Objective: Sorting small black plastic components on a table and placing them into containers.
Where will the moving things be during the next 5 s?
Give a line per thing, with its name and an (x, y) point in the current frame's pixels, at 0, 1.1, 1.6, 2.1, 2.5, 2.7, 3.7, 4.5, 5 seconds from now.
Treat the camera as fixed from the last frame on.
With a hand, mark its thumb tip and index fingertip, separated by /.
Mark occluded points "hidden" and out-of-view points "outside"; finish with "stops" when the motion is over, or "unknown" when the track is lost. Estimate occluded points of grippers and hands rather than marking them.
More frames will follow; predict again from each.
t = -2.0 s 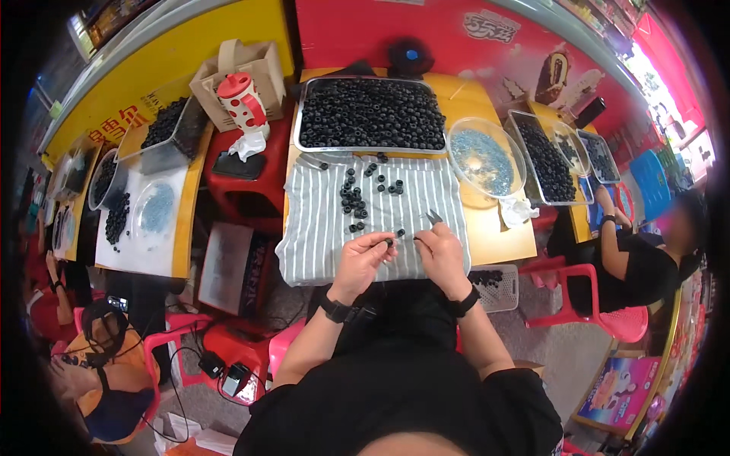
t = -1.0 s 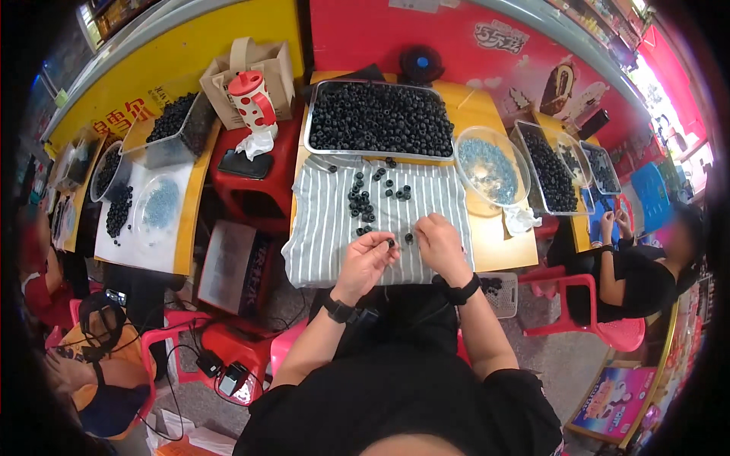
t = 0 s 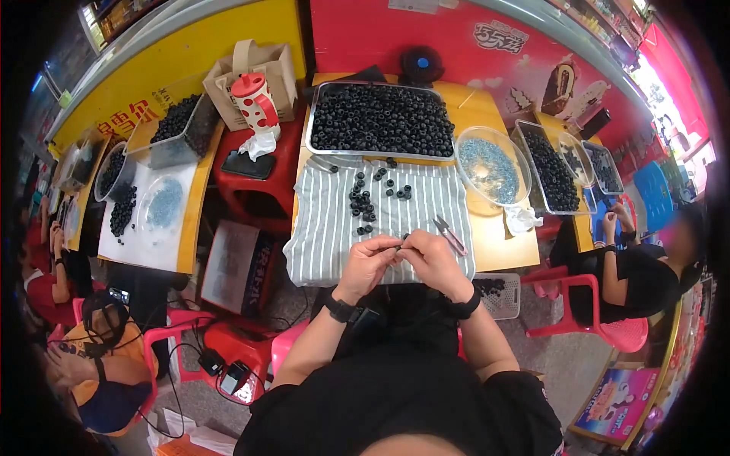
left hand: (392, 250)/(399, 241) (392, 251)/(399, 242) (394, 253)/(402, 245) (392, 258)/(402, 236) (390, 254)/(401, 237) (389, 250)/(402, 235) (400, 257)/(414, 243) (407, 261)/(421, 247) (405, 261)/(420, 248)
right hand: (403, 252)/(408, 251) (405, 258)/(408, 253) (407, 260)/(410, 257) (399, 270)/(393, 255) (401, 265)/(400, 255) (451, 247)/(454, 235) (393, 143)/(386, 139) (376, 141)/(378, 138) (372, 144)/(380, 144)

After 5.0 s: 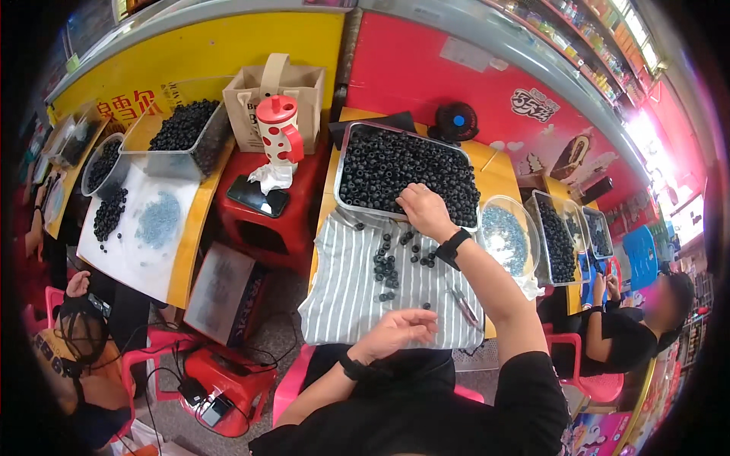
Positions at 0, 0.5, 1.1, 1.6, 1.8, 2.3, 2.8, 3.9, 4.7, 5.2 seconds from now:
small black plastic ring: (425, 306) (425, 306) (425, 306) (425, 306) (425, 306) (425, 306) (425, 306) (425, 306) (422, 326) (420, 327)
handful of black plastic rings: hidden hidden (406, 208) (405, 206) (406, 206) (414, 235) (421, 266) stops
left hand: (422, 329)/(437, 315) (422, 328)/(435, 316) (422, 329)/(436, 317) (420, 327)/(435, 315) (421, 326)/(435, 314) (418, 322)/(432, 311) (412, 314)/(425, 304) (395, 305)/(403, 306) (411, 317)/(417, 310) (409, 323)/(417, 314)
right hand: (398, 201)/(406, 201) (397, 200)/(405, 202) (391, 211)/(405, 207) (393, 206)/(408, 207) (394, 204)/(409, 205) (406, 253)/(419, 254) (436, 252)/(435, 251) (437, 302)/(439, 296) (423, 334)/(426, 328) (419, 333)/(418, 325)

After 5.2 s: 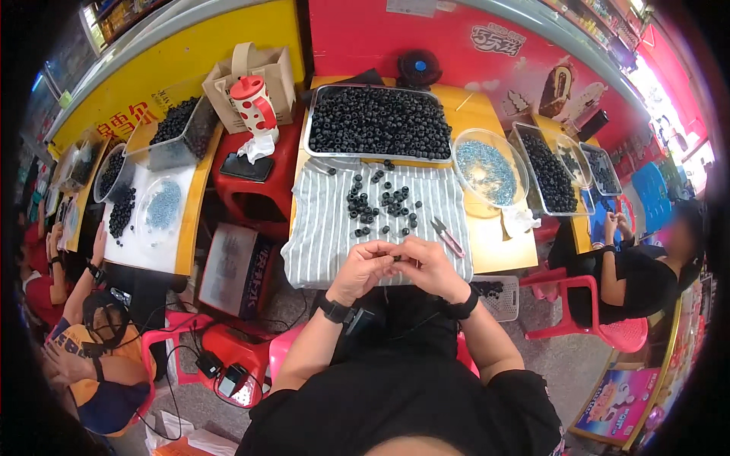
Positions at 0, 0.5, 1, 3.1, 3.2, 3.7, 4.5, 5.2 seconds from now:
small black plastic ring: (397, 259) (386, 244) (389, 246) (385, 241) (387, 243) (390, 247) (394, 264) (398, 260)
left hand: (389, 258)/(397, 248) (380, 246)/(386, 238) (382, 247)/(389, 238) (379, 243)/(385, 233) (380, 243)/(386, 233) (382, 247)/(388, 238) (391, 261)/(399, 240) (388, 258)/(397, 240)
right hand: (398, 266)/(394, 256) (404, 239)/(401, 232) (398, 253)/(400, 250) (399, 220)/(398, 215) (405, 235)/(405, 231) (397, 253)/(399, 249) (398, 276)/(390, 262) (396, 271)/(395, 261)

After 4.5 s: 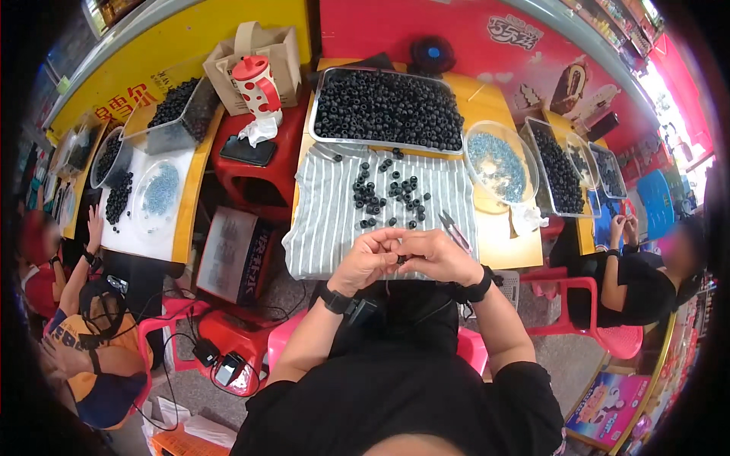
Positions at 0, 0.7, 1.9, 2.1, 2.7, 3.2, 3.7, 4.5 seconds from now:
small black plastic ring: (412, 225) (412, 225) (412, 225) (412, 225) (404, 250) (400, 243) (397, 245) (401, 240)
left hand: (398, 255)/(407, 233) (395, 251)/(404, 232) (391, 242)/(400, 242) (392, 241)/(400, 241) (395, 248)/(404, 237) (393, 245)/(400, 236) stops
right hand: (404, 271)/(397, 257) (402, 266)/(402, 255) (422, 242)/(424, 235) (421, 241)/(423, 234) (408, 258)/(405, 248) (423, 243)/(423, 237) (406, 253)/(403, 243) (406, 204)/(411, 204)

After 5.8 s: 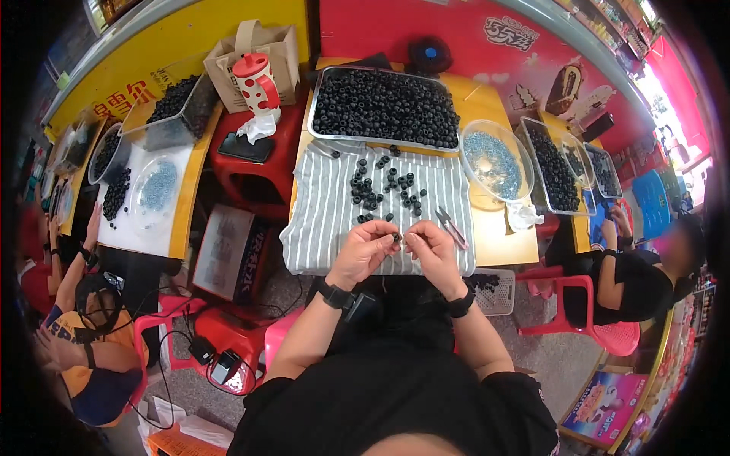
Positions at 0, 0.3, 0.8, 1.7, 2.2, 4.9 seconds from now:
small black plastic ring: (397, 237) (398, 238) (398, 242) (400, 256) (395, 254) hidden
left hand: (388, 237)/(393, 228) (389, 239)/(395, 230) (391, 243)/(398, 234) (392, 254)/(403, 232) (392, 251)/(402, 234) unknown
right hand: (408, 238)/(406, 239) (402, 243)/(405, 239) (397, 249)/(405, 244) (395, 267)/(391, 251) (391, 263)/(392, 254) (397, 199)/(394, 187)

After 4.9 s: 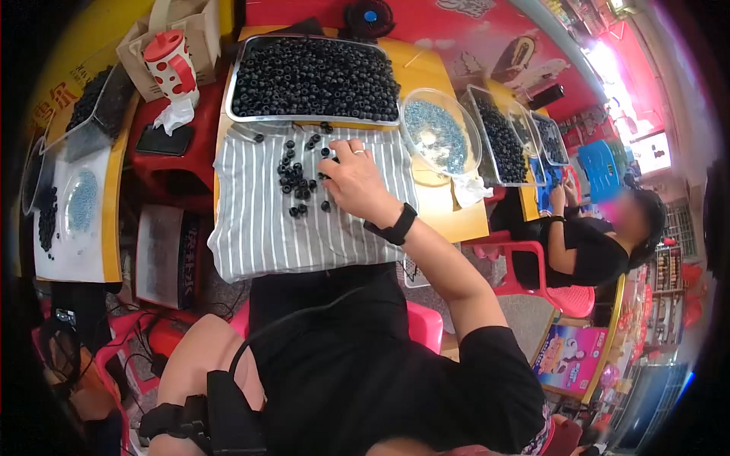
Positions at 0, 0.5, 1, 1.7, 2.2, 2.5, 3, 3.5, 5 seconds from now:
right hand: (334, 184)/(329, 171) (332, 185)/(328, 174) (342, 208)/(345, 198) (339, 216)/(342, 210) (390, 203)/(389, 193) (437, 163)/(437, 156) (423, 153)/(423, 153) (415, 160)/(413, 158) (350, 220)/(352, 220)

